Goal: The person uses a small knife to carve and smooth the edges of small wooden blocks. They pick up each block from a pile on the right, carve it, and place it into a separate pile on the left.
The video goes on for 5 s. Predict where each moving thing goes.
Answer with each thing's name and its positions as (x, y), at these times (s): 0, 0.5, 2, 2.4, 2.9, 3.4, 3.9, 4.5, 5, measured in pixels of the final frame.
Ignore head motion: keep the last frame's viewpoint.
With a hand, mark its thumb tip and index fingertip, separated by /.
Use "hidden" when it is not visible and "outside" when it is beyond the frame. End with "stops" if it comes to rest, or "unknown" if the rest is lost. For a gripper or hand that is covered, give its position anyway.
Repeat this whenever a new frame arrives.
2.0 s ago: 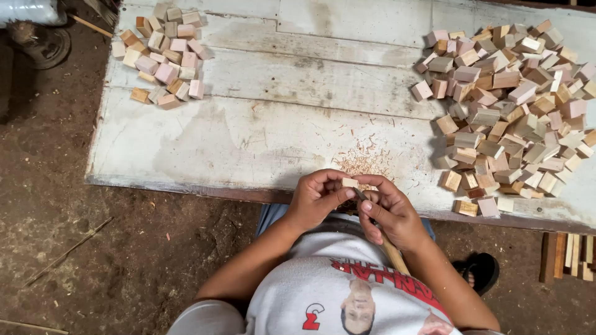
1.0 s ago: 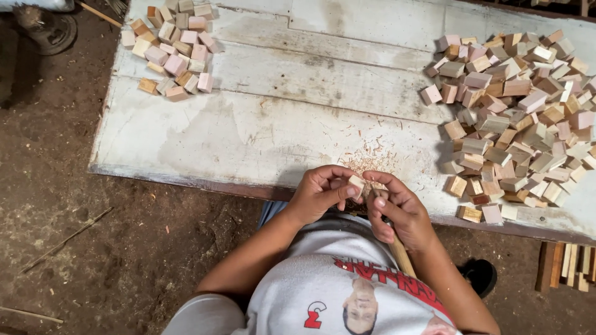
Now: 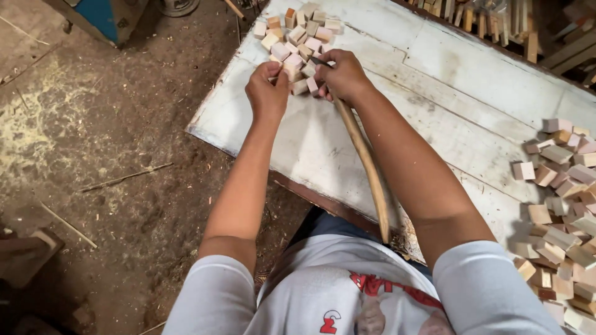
carving knife with long wooden handle: (361, 149) (482, 248) (464, 297) (472, 298) (465, 296) (469, 300) (467, 300) (475, 300) (465, 300)
small pale pinkish wooden block: (292, 66) (309, 61) stops
small light tan wooden block: (539, 214) (539, 214) (454, 223) (456, 230) (451, 225) (440, 222) (446, 226) (440, 219) (443, 224)
left hand: (283, 75)/(280, 70) (423, 140)/(425, 128) (448, 235)/(454, 217) (459, 241)/(459, 226) (454, 235)/(452, 222) (441, 231)/(442, 213) (452, 241)/(449, 222) (442, 230)/(446, 210) (442, 233)/(443, 213)
right hand: (318, 70)/(317, 63) (469, 163)/(461, 144) (452, 245)/(455, 218) (467, 240)/(463, 222) (459, 239)/(456, 221) (458, 247)/(457, 221) (458, 245)/(454, 226) (471, 247)/(464, 217) (454, 248)/(455, 219)

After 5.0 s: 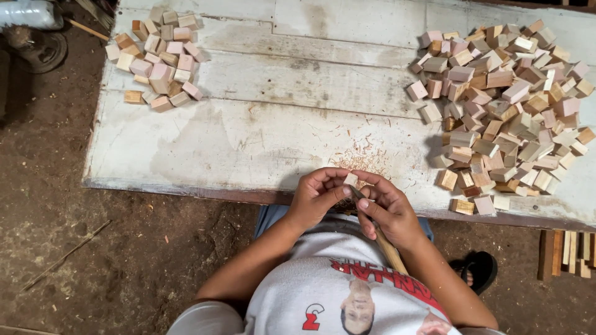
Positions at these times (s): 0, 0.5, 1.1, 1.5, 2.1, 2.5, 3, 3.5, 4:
carving knife with long wooden handle: (384, 243) (387, 242) (392, 236) (390, 238) (385, 246) (386, 245) (383, 243) (397, 233) (380, 241)
small light tan wooden block: (350, 181) (346, 184) (348, 196) (339, 178) (345, 186) (348, 184) (341, 188) (344, 178) (343, 175)
left hand: (350, 191)/(348, 172) (346, 191)/(345, 174) (345, 201)/(348, 182) (340, 183)/(343, 166) (348, 193)/(344, 177) (346, 194)/(341, 178) (342, 197)/(338, 180) (342, 185)/(344, 170) (343, 190)/(339, 167)
right hand: (362, 201)/(356, 173) (364, 200)/(354, 180) (372, 188)/(363, 171) (374, 199)/(365, 171) (359, 202)/(350, 181) (363, 204)/(352, 176) (359, 200)/(349, 182) (382, 183)/(371, 164) (356, 198)/(352, 168)

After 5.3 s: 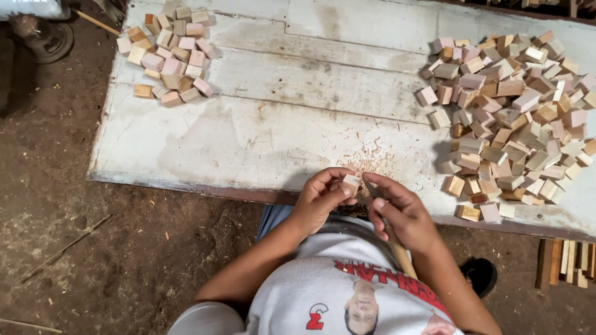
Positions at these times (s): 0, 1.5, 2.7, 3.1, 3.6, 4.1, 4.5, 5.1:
left hand: (350, 189)/(354, 170) (354, 196)/(350, 179) (359, 199)/(356, 178) (357, 193)/(353, 175) (355, 194)/(353, 173) (351, 186)/(360, 172) stops
right hand: (378, 201)/(369, 174) (371, 201)/(361, 184) (375, 196)/(364, 176) (369, 202)/(362, 175) (369, 200)/(359, 170) (382, 192)/(374, 168) (365, 201)/(356, 175) (368, 203)/(358, 178)

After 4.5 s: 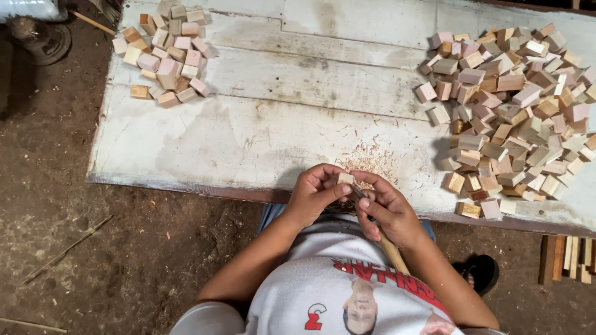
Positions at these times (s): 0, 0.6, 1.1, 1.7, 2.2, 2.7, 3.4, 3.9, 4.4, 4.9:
carving knife with long wooden handle: (386, 242) (389, 243) (391, 240) (391, 239) (391, 237) (390, 238) (291, 150) (285, 141) (425, 227) (460, 262)
small light tan wooden block: (346, 181) (348, 181) (350, 180) (352, 186) (349, 187) (346, 183) (190, 93) (188, 74) stops
small greyish beige wooden block: (439, 114) (439, 114) (439, 114) (439, 114) (439, 114) (439, 114) (439, 114) (439, 114) (439, 114) (412, 142)
left hand: (347, 187)/(345, 174) (348, 188)/(349, 172) (350, 185)/(347, 168) (349, 194)/(348, 178) (347, 195)/(350, 180) (340, 181)/(349, 169) (202, 101)/(186, 91) (227, 114)/(150, 67) (382, 150)/(384, 108) (432, 134)/(441, 118)
right hand: (362, 200)/(354, 173) (366, 201)/(356, 176) (371, 193)/(360, 173) (369, 192)/(360, 176) (371, 188)/(362, 171) (369, 192)/(359, 160) (220, 86)/(221, 74) (219, 72)/(219, 58) (419, 167)/(411, 145) (471, 215)/(464, 193)

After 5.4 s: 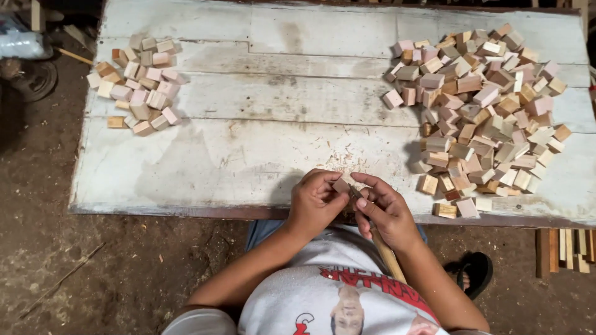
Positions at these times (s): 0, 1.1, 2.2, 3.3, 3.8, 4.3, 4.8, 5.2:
carving knife with long wooden handle: (382, 246) (381, 253) (364, 235) (365, 231) (368, 231) (370, 232) (361, 237) (367, 237)
small greyish beige wooden block: (344, 183) (340, 194) (328, 174) (321, 179) (316, 178) (324, 182) stops
left hand: (347, 195)/(340, 178) (338, 204)/(339, 182) (324, 182)/(321, 166) (321, 186)/(322, 169) (318, 184)/(321, 166) (325, 187)/(323, 178) (320, 182)/(319, 180) (323, 180)/(322, 181)
right hand: (361, 201)/(355, 176) (362, 210)/(356, 179) (335, 190)/(326, 165) (341, 182)/(329, 167) (345, 189)/(332, 165) (345, 186)/(332, 170) (334, 195)/(323, 173) (342, 191)/(331, 174)

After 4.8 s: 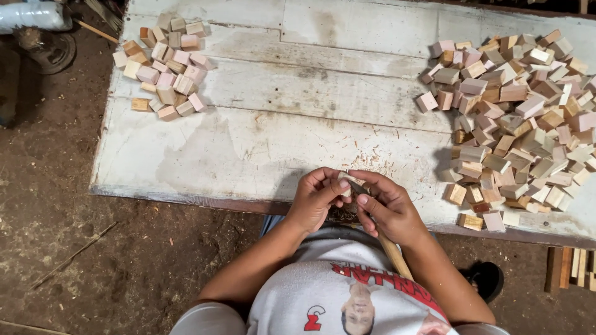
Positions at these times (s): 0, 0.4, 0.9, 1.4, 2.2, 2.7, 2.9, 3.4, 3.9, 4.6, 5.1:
left hand: (347, 182)/(346, 180) (350, 181)/(348, 181) (346, 186)/(342, 174) (346, 189)/(345, 179) (348, 188)/(346, 171) (346, 185)/(344, 171) (349, 190)/(348, 175) (351, 198)/(347, 178) (343, 193)/(341, 177) (345, 194)/(343, 175) (346, 188)/(341, 168)
right hand: (362, 197)/(353, 174) (368, 193)/(359, 175) (362, 199)/(351, 171) (366, 195)/(353, 176) (363, 198)/(353, 169) (364, 194)/(355, 171) (370, 188)/(361, 167) (366, 191)/(357, 174) (363, 192)/(353, 176) (367, 190)/(354, 170) (370, 193)/(359, 169)

